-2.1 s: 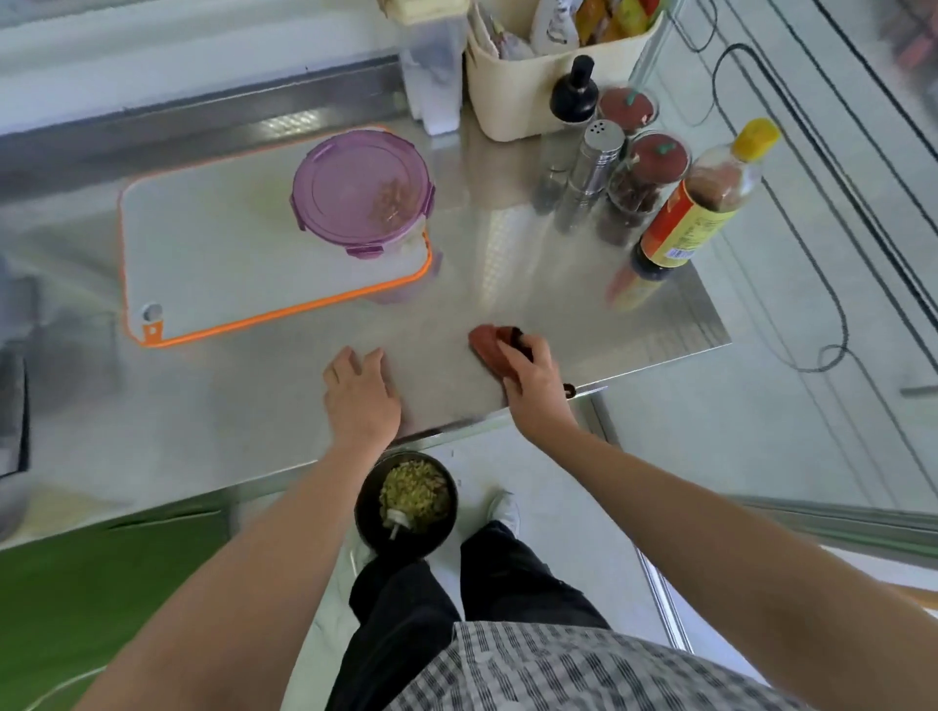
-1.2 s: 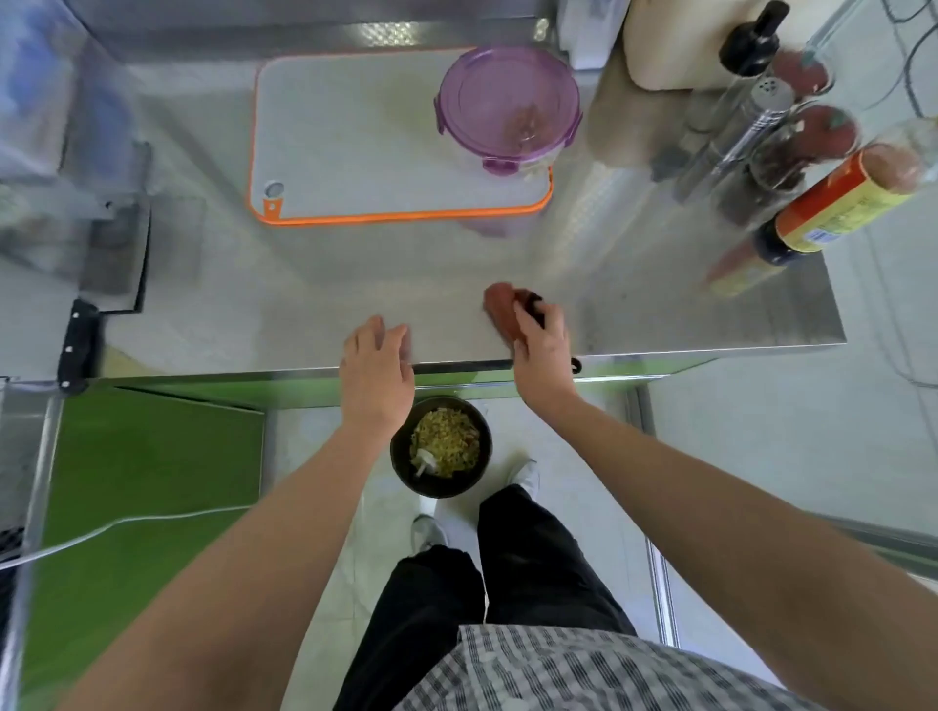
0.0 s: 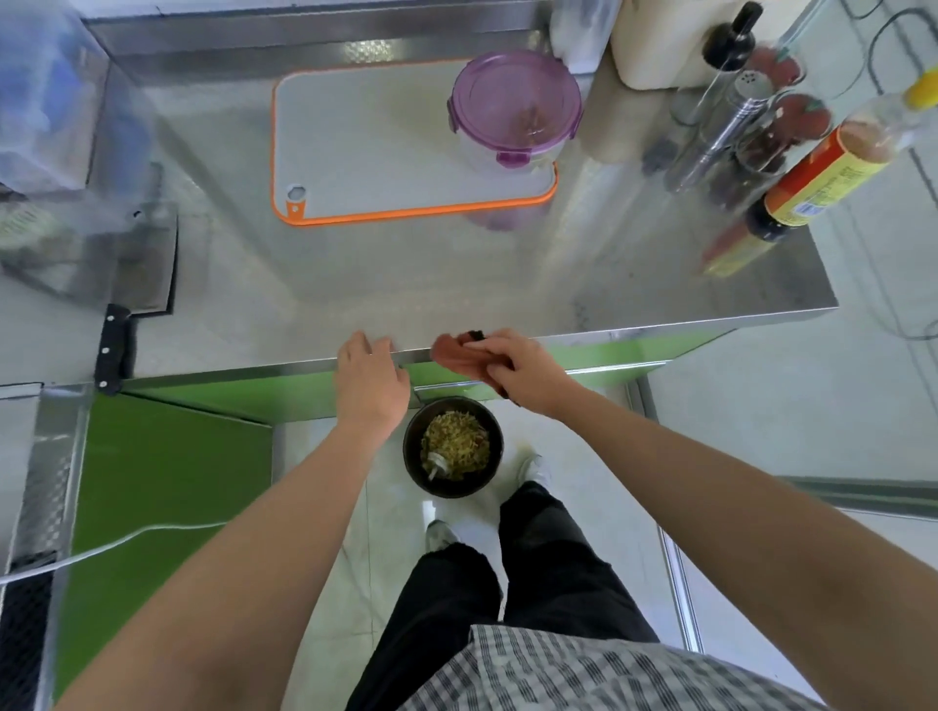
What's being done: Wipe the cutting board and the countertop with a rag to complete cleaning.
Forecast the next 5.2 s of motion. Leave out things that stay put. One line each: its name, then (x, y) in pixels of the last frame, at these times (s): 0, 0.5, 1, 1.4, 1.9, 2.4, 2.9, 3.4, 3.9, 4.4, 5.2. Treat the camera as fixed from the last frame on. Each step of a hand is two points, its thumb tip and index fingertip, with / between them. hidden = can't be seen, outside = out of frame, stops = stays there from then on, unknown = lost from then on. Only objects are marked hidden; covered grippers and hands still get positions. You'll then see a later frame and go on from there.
red rag with black trim: (466, 356) (662, 224) (679, 153) (666, 158) (621, 234) (486, 361) (463, 321) (387, 392) (323, 424) (364, 459) (322, 461)
left hand: (390, 365)/(389, 345) (593, 282)/(583, 240) (642, 226)/(626, 181) (645, 230)/(630, 179) (600, 258)/(580, 214) (439, 366)/(440, 333) (364, 397)/(353, 352) (330, 392)/(332, 395) (284, 443)/(290, 410) (276, 460)/(274, 436) (280, 418)/(296, 408)
right hand: (497, 362)/(471, 339) (680, 243)/(670, 214) (687, 171)/(684, 151) (689, 175)/(673, 154) (646, 252)/(622, 235) (522, 369)/(492, 352) (479, 352)/(461, 322) (414, 383)/(379, 380) (330, 406)/(342, 401) (303, 430)/(337, 413) (288, 428)/(292, 431)

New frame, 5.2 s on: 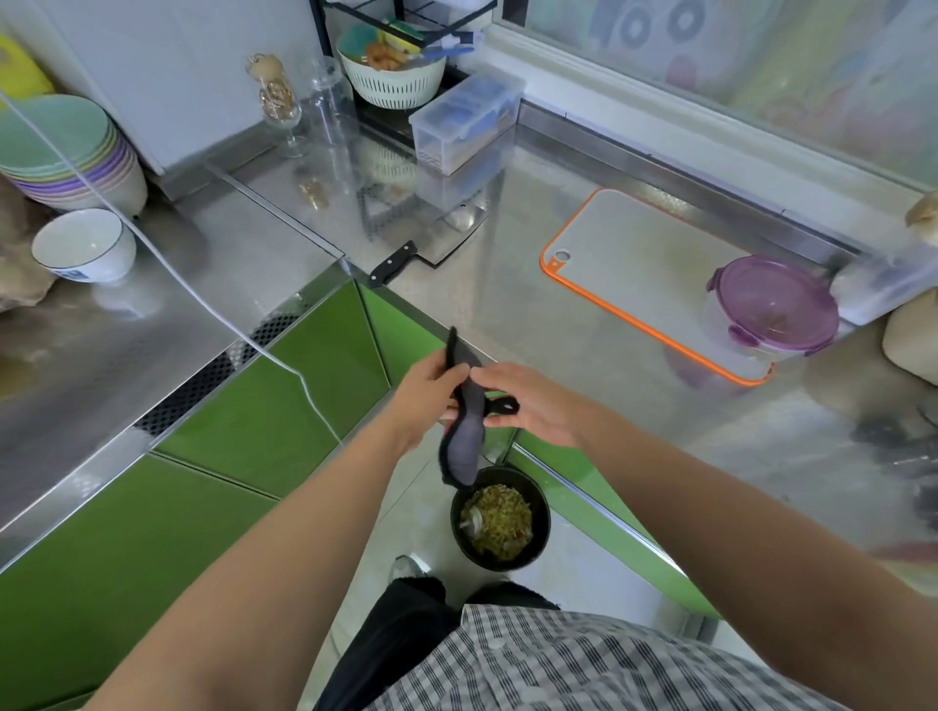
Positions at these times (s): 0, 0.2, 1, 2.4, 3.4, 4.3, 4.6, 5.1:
red rag with black trim: (465, 415) (481, 386) (481, 298) (447, 296) (486, 359) (529, 430) (516, 403) (562, 407)
cleaver with black handle: (443, 240) (443, 240) (436, 232) (414, 227) (435, 227) (432, 236) stops
left hand: (465, 368)/(476, 371) (461, 358)/(485, 356) (394, 270)/(393, 255) (388, 262)/(377, 265) (426, 295)/(415, 266) (506, 393)/(530, 374) (503, 363)/(497, 368) (512, 398)/(520, 400)
right hand: (469, 376)/(466, 380) (488, 375)/(485, 361) (489, 297)/(501, 275) (475, 303)/(448, 300) (514, 355)/(485, 350) (543, 405)/(527, 392) (541, 422)/(549, 413) (605, 353)/(598, 352)

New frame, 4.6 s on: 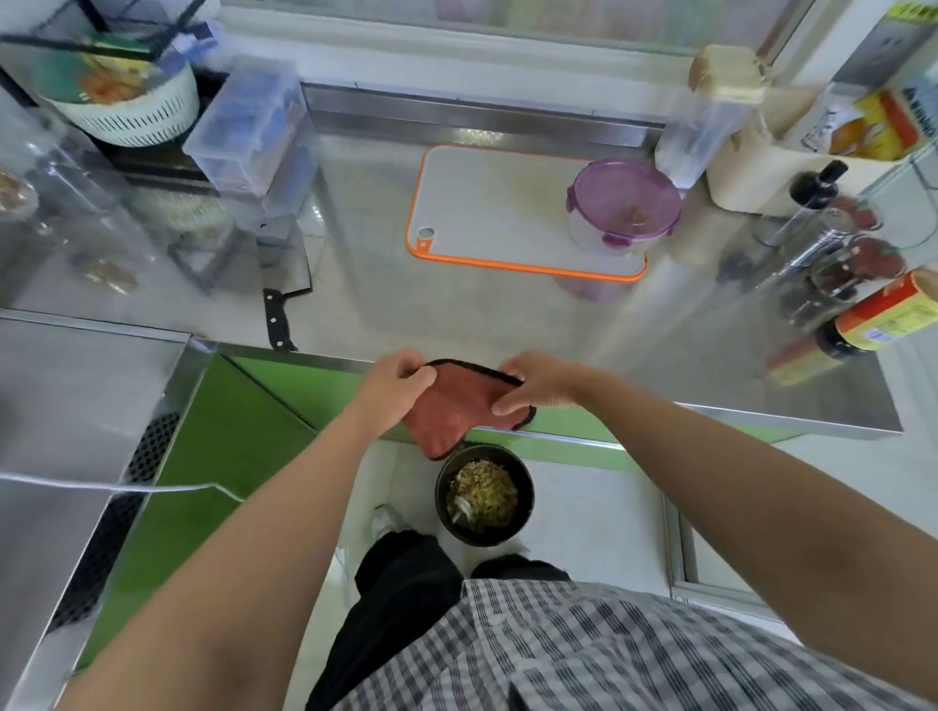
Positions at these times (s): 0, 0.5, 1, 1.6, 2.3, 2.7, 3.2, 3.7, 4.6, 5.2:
red rag with black trim: (460, 403) (507, 387) (500, 408) (517, 385) (499, 402) (489, 407) (339, 350) outside outside outside
left hand: (428, 371)/(426, 380) (456, 403)/(464, 400) (452, 346)/(471, 349) (488, 380)/(493, 368) (477, 360)/(477, 364) (437, 323)/(448, 327) (314, 341)/(314, 352) outside unknown
right hand: (492, 409)/(493, 395) (520, 318)/(514, 321) (484, 439)/(476, 389) (550, 335)/(539, 341) (521, 343)/(539, 321) (456, 328)/(454, 338) (302, 258)/(310, 272) outside unknown

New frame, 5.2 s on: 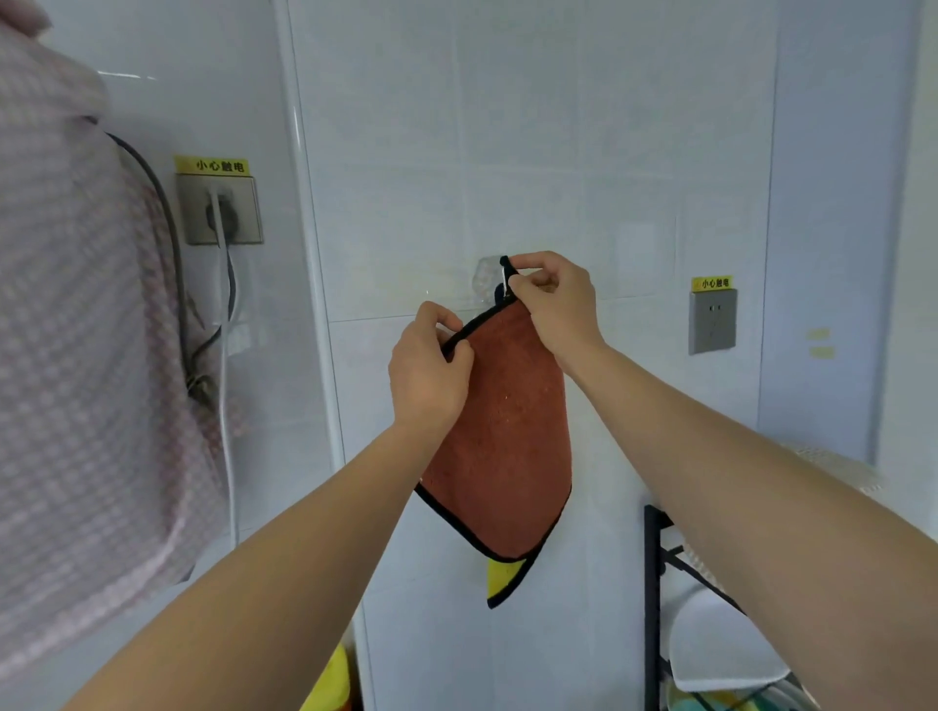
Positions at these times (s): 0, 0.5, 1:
red rag with black trim: (501, 432) (503, 439) (520, 466)
left hand: (460, 342)/(461, 326) (462, 354)/(463, 338) (475, 439)/(464, 433)
right hand: (514, 278)/(507, 261) (511, 293)/(494, 261) (507, 385)/(523, 372)

